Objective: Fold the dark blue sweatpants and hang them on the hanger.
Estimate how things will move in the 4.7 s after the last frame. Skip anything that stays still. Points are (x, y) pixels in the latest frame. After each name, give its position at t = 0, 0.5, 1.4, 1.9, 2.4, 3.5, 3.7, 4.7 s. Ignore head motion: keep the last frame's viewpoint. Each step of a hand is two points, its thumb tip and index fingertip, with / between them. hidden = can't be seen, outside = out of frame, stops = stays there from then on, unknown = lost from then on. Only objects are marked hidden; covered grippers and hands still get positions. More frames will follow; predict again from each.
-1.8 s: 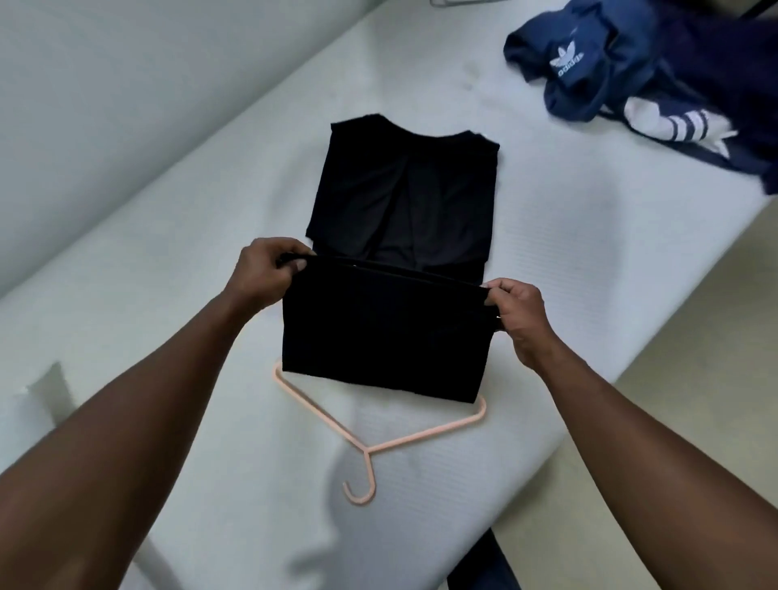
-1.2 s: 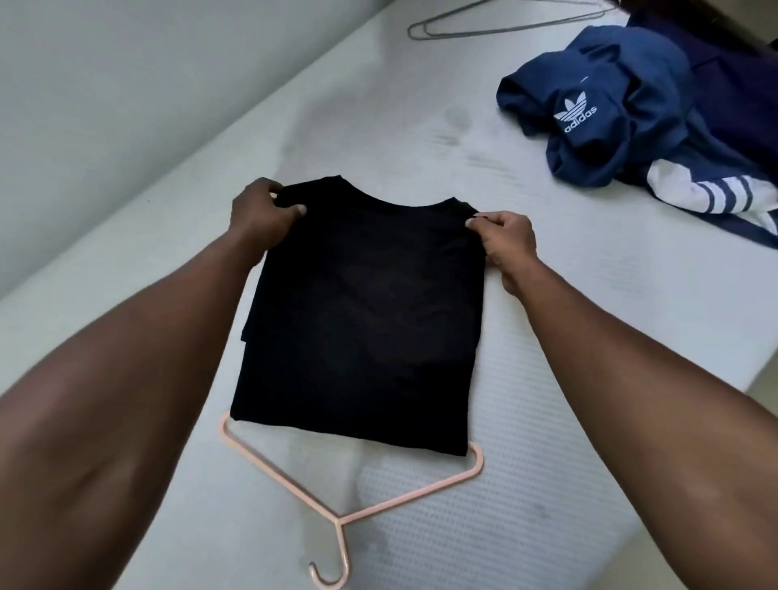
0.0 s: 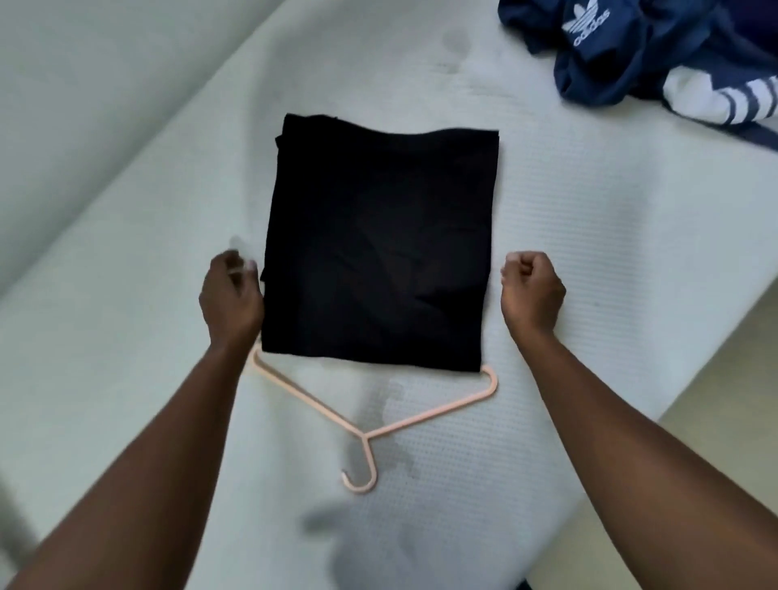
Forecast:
black t-shirt: (381, 243) (381, 243) (381, 243) (381, 243) (381, 243) (465, 486) outside hidden
peach plastic hanger: (365, 435) (365, 435) (357, 408) (361, 405) (371, 391) hidden hidden hidden
left hand: (249, 263)/(239, 261) (261, 347)/(258, 349) (269, 344)/(258, 340) (250, 356)/(256, 340) (256, 463)/(256, 428) unknown
right hand: (516, 257)/(508, 265) (485, 379)/(483, 368) (469, 372)/(473, 369) (481, 390)/(484, 382) (362, 513)/(350, 473) unknown

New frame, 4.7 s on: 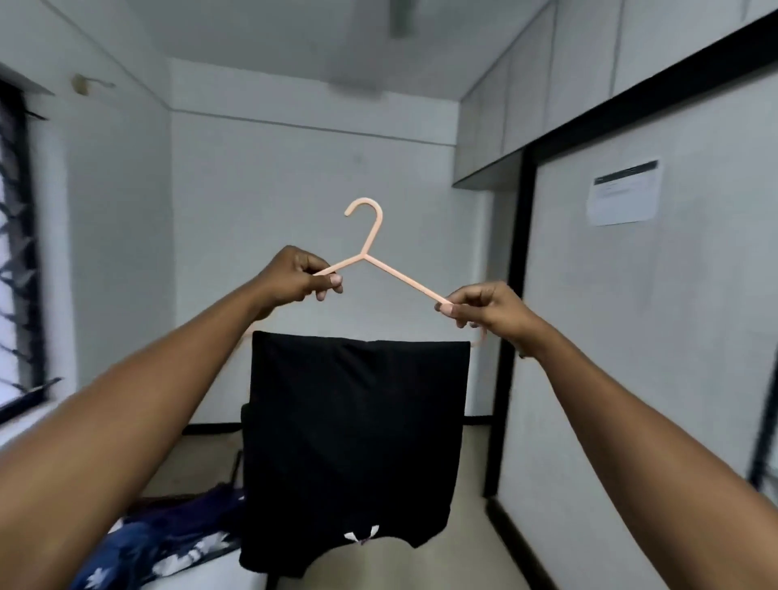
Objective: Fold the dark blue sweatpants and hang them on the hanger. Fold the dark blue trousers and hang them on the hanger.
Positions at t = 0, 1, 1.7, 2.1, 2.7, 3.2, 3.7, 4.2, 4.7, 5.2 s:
black t-shirt: (355, 444) outside outside outside outside outside outside outside outside hidden
peach plastic hanger: (363, 257) outside outside outside outside outside outside hidden hidden hidden
left hand: (341, 279)/(340, 288) outside outside outside outside outside outside outside outside (521, 553)/(508, 531)
right hand: (445, 310)/(442, 311) outside outside outside outside outside outside outside outside (550, 541)/(555, 547)

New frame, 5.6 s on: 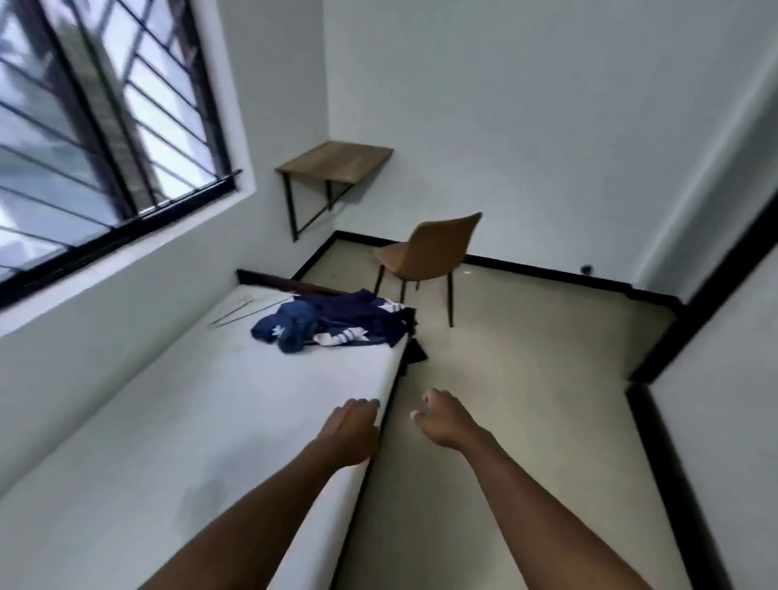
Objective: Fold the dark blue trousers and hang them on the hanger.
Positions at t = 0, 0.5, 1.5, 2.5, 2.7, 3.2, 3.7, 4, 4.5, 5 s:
blue Adidas sweatpants with white stripes: (301, 327) (301, 327) (301, 327) (268, 328) (263, 314) (280, 305) (341, 304) (336, 275) (341, 254) (289, 314)
left hand: (375, 428)/(373, 413) (293, 362)/(292, 351) (316, 336)/(312, 335) (263, 300)/(264, 286) (244, 277)/(247, 275) (284, 169)/(289, 177) (288, 152)/(288, 180) (296, 193)/(228, 125) (286, 172)/(286, 179) (316, 63)/(293, 87)
right hand: (413, 414)/(427, 406) (327, 357)/(337, 349) (311, 331)/(305, 335) (252, 217)/(261, 227) (272, 166)/(278, 180) (289, 239)/(288, 221) (340, 151)/(329, 164) (334, 98)/(320, 112) (412, 101)/(404, 109) (376, 202)/(383, 215)

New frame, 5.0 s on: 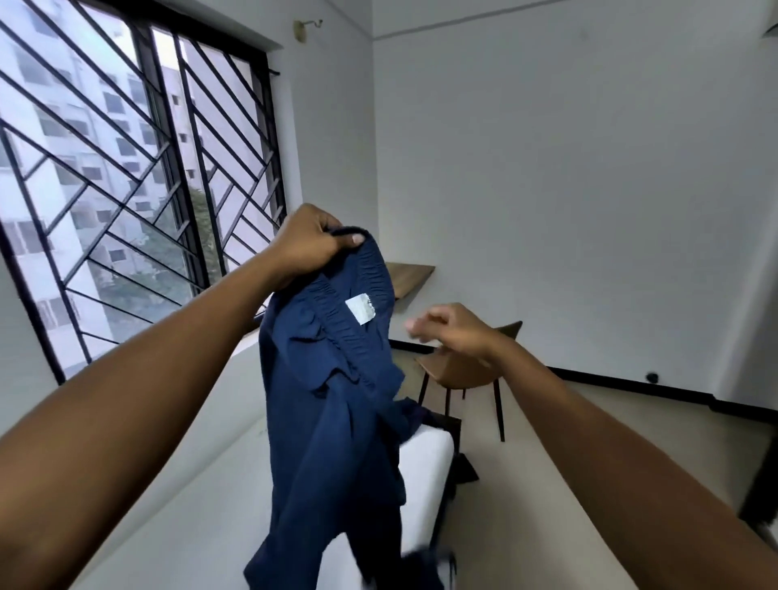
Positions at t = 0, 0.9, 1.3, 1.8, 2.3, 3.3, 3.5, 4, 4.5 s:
blue Adidas sweatpants with white stripes: (334, 420) (349, 447) (351, 418) (351, 407) (350, 363) (360, 356) (356, 366) (346, 363) (350, 338)
left hand: (364, 238)/(348, 253) (248, 338)/(255, 344) (252, 265)/(277, 276) (285, 270)/(280, 285) (237, 232)/(235, 220) (312, 248)/(306, 249) (333, 242)/(328, 241) (297, 248)/(307, 248) (298, 376)/(309, 409)
right hand: (407, 326)/(414, 334) (451, 301)/(448, 285) (468, 282)/(443, 288) (478, 275)/(476, 283) (428, 231)/(444, 231) (359, 247)/(389, 249) (341, 247)/(362, 255) (361, 224)/(355, 228) (362, 165)/(354, 165)

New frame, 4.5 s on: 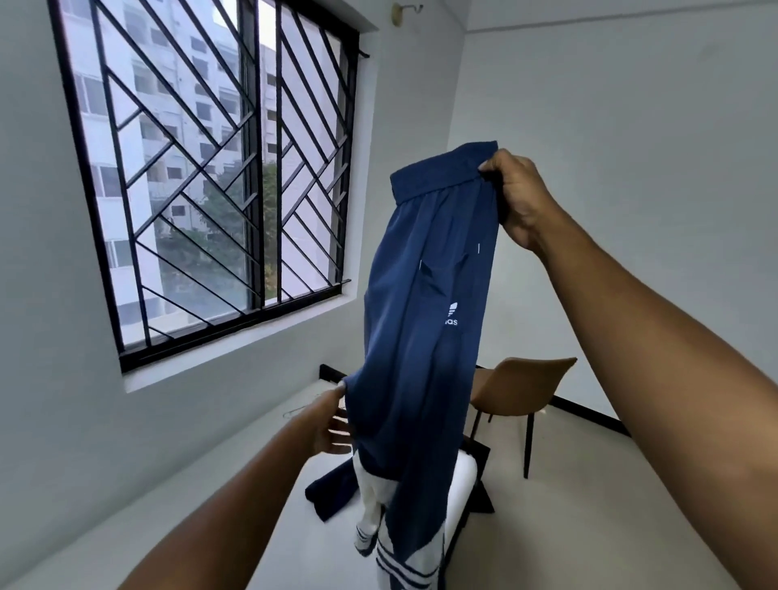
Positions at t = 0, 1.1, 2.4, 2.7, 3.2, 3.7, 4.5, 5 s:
blue Adidas sweatpants with white stripes: (419, 359) (420, 400) (325, 585) (318, 574) (266, 543) (236, 537) (224, 559) (227, 578)
left hand: (351, 384)/(356, 422) (314, 345)/(324, 319) (280, 536)/(295, 540) (285, 552)/(291, 557) (213, 529)/(224, 521) (182, 539)/(183, 567) outside outside
right hand: (480, 169)/(471, 168) (569, 179)/(560, 179) (393, 392)/(386, 397) (372, 430)/(366, 438) (318, 451)/(311, 448) (295, 476)/(300, 481) outside outside

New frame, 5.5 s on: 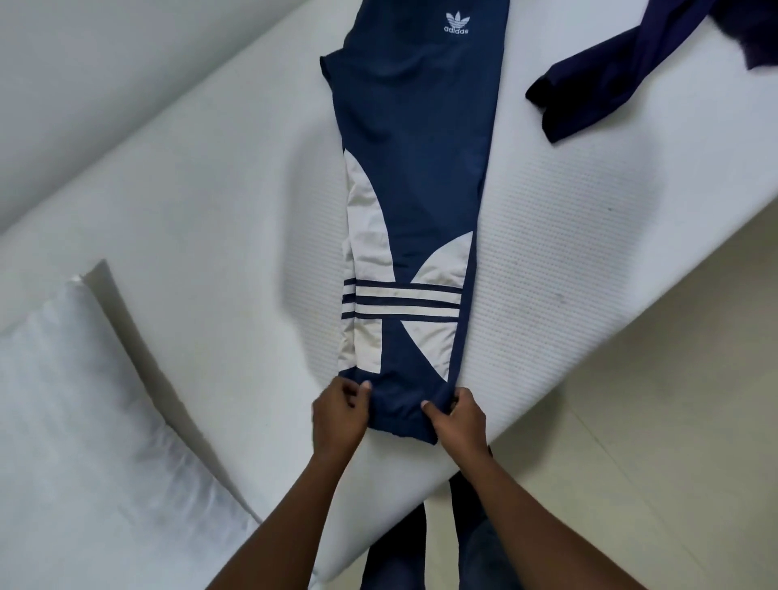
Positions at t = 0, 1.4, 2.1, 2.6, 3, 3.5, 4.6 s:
blue Adidas sweatpants with white stripes: (411, 189) (411, 179) (404, 80) stops
left hand: (366, 387)/(356, 395) (370, 234)/(376, 236) (396, 257)/(385, 246) (518, 148)/(498, 148) (589, 38)/(572, 31) (583, 39)/(569, 21) (574, 23)/(563, 20)
right hand: (423, 402)/(441, 401) (449, 161)/(464, 169) (483, 188)/(478, 182) (622, 127)/(617, 122) (661, 70)/(649, 74) outside outside

